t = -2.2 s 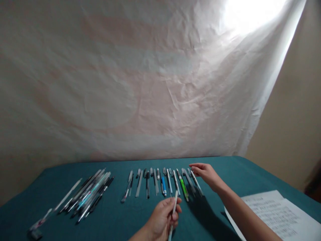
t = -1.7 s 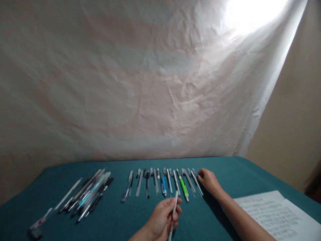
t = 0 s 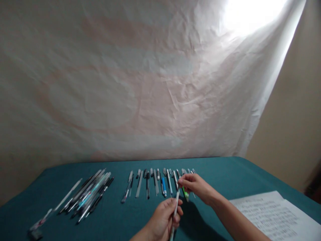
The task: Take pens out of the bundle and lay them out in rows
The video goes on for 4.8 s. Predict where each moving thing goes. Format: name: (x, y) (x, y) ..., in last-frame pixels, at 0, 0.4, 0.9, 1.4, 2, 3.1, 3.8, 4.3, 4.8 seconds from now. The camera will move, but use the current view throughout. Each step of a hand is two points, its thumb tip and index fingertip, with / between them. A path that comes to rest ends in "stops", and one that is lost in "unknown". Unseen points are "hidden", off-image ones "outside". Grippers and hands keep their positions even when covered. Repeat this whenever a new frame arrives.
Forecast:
white pen barrel: (175, 214) (179, 220) (177, 218) (177, 214) (204, 178) (210, 188) stops
thin pale ink refill: (178, 186) (207, 175) (202, 180) hidden hidden hidden hidden hidden hidden
black pen with silver band: (102, 194) (102, 194) (102, 194) (102, 194) (102, 194) (102, 194) (124, 217) (145, 240) outside
silver pen tip: hidden hidden hidden hidden hidden hidden hidden (155, 217) (153, 223)
left hand: (177, 198)/(181, 203) (183, 204)/(186, 211) (181, 203)/(185, 209) (173, 196)/(176, 194) (171, 194)/(176, 195) (120, 213)/(123, 203) unknown
right hand: (180, 180)/(180, 186) (204, 161)/(202, 165) (201, 171)/(199, 173) (183, 191)/(184, 197) (198, 174)/(202, 178) (193, 221)/(193, 225) outside (157, 219)/(155, 232) (156, 223)/(158, 238)

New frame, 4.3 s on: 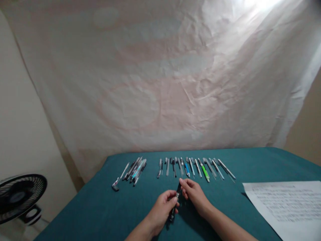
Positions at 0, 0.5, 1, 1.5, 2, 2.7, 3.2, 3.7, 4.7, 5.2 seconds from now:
black pen with silver band: (176, 199) (175, 205) (174, 206) (175, 206) (175, 205) (175, 203) (175, 203) (175, 204) (160, 188) (154, 190)
silver pen tip: (181, 180) (180, 183) (180, 184) (181, 184) (181, 184) (181, 184) (181, 183) (181, 184) (170, 183) (155, 185)
left hand: (178, 198)/(180, 195) (178, 199)/(178, 203) (175, 197)/(180, 203) (176, 197)/(180, 203) (176, 197)/(181, 202) (175, 196)/(180, 201) (174, 195)/(180, 201) (175, 195)/(180, 201) (160, 183)/(163, 185) (156, 187)/(157, 190)
right hand: (182, 181)/(181, 189) (182, 182)/(184, 192) (182, 183)/(178, 186) (182, 183)/(183, 190) (183, 182)/(182, 188) (182, 183)/(180, 187) (182, 182)/(183, 188) (182, 183)/(181, 187) (169, 182)/(171, 182) (156, 182)/(157, 183)

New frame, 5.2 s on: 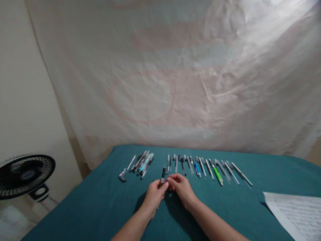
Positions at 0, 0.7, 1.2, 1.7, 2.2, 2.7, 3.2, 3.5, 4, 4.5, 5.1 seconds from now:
black pen with silver band: (161, 185) (159, 187) (156, 185) (141, 179) (141, 180) (143, 181) (145, 182) (146, 181) (151, 182) (162, 190) (155, 184)
silver pen tip: (168, 180) (168, 180) (165, 178) hidden hidden hidden hidden hidden hidden hidden (158, 183)
thin dark ink refill: hidden hidden hidden hidden hidden hidden hidden hidden hidden (175, 167) (167, 193)
left hand: (168, 182)/(168, 185) (166, 181)/(166, 185) (164, 180)/(164, 181) (149, 174)/(149, 174) (150, 175)/(150, 175) (154, 176)/(154, 176) (155, 177)/(156, 177) (155, 178)/(156, 177) (159, 180)/(162, 178) (171, 187)/(174, 188) (155, 175)/(158, 173)
right hand: (169, 178)/(169, 178) (169, 179)/(169, 177) (166, 178)/(165, 181) (163, 182)/(160, 182) (154, 172)/(153, 172) (165, 180)/(161, 177) (167, 183)/(163, 181) (165, 185)/(161, 184) (164, 172)/(162, 174) (183, 153)/(181, 156) (166, 175)/(168, 181)

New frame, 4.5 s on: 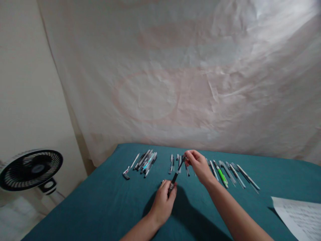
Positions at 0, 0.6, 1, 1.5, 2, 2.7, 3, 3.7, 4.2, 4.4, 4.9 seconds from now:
black pen with silver band: (171, 188) (161, 182) (166, 181) (174, 189) (170, 196) (170, 192) stops
thin dark ink refill: (181, 166) (171, 192) (166, 197) (166, 197) (166, 197) (166, 197) (166, 197) hidden hidden hidden hidden
clear pen with black grip: hidden hidden hidden hidden hidden hidden (165, 165) (186, 198) (180, 208) (178, 209) (174, 187)
clear and black pen cap: hidden hidden hidden hidden hidden hidden (172, 156) (183, 175) (183, 185) (182, 185) (183, 175)
left hand: (175, 187)/(178, 187) (160, 173)/(162, 172) (165, 176)/(169, 174) (160, 176)/(162, 172) (151, 173)/(153, 172) (151, 173)/(151, 171) (161, 172)/(162, 170) (183, 187)/(189, 191) (181, 188)/(186, 195) (181, 188)/(184, 195) (186, 196)/(179, 192)
right hand: (189, 153)/(186, 156) (170, 174)/(172, 180) (170, 171)/(169, 176) (172, 173)/(174, 178) (170, 179)/(170, 180) (169, 186)/(172, 192) (178, 164)/(177, 169) (182, 176)/(182, 177) (180, 181)/(184, 189) (179, 181)/(183, 190) (181, 170)/(181, 174)

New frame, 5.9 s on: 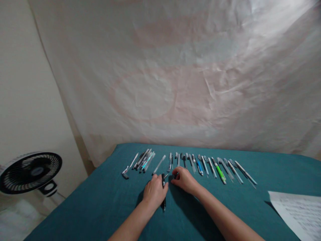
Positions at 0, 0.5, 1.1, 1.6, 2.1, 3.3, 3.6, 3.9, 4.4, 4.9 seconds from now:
clear pen with black grip: (163, 178) (164, 176) (171, 180) (175, 199) (175, 200) (175, 200) (169, 198) (169, 197) (172, 202) (178, 203)
left hand: (167, 182)/(164, 180) (167, 181)/(165, 179) (178, 180)/(177, 179) (174, 182)/(179, 186) (175, 183)/(181, 188) (173, 185)/(180, 188) (166, 181)/(172, 183) (167, 182)/(173, 184) (171, 183)/(176, 187) (180, 189)/(185, 195)
right hand: (173, 181)/(173, 175) (172, 179)/(172, 173) (172, 171)/(173, 175) (174, 172)/(171, 175) (176, 176)/(174, 179) (176, 176)/(172, 175) (172, 181)/(171, 180) (171, 182)/(172, 183) (171, 174)/(171, 180) (190, 151)/(187, 154)

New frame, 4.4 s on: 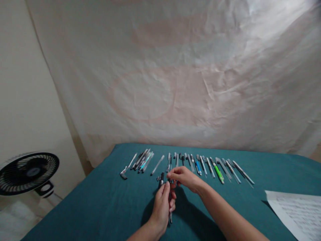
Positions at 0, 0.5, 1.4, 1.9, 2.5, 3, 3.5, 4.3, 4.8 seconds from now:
clear pen with black grip: (170, 202) (176, 203) (169, 199) (176, 185) (178, 189) (178, 193) (178, 193) (178, 193) hidden
translucent white pen: (157, 165) (157, 165) (157, 165) (157, 165) (157, 165) (161, 161) (162, 160) (179, 173) (177, 179)
clear ink refill: hidden (183, 167) (175, 176) (171, 196) (171, 196) (171, 196) (171, 196) hidden hidden
left hand: (169, 183)/(175, 187) (178, 190)/(183, 196) (168, 184)/(174, 188) (164, 178)/(168, 178) (160, 162)/(160, 159) (160, 159)/(158, 160) (161, 158)/(159, 157) (179, 172)/(180, 175) (178, 172)/(181, 178)
right hand: (169, 174)/(169, 180) (188, 151)/(186, 154) (173, 171)/(175, 177) (176, 166)/(178, 172) (175, 172)/(179, 178) (175, 176)/(178, 182) (176, 177)/(179, 183) (176, 167)/(179, 173) (176, 167)/(178, 176)

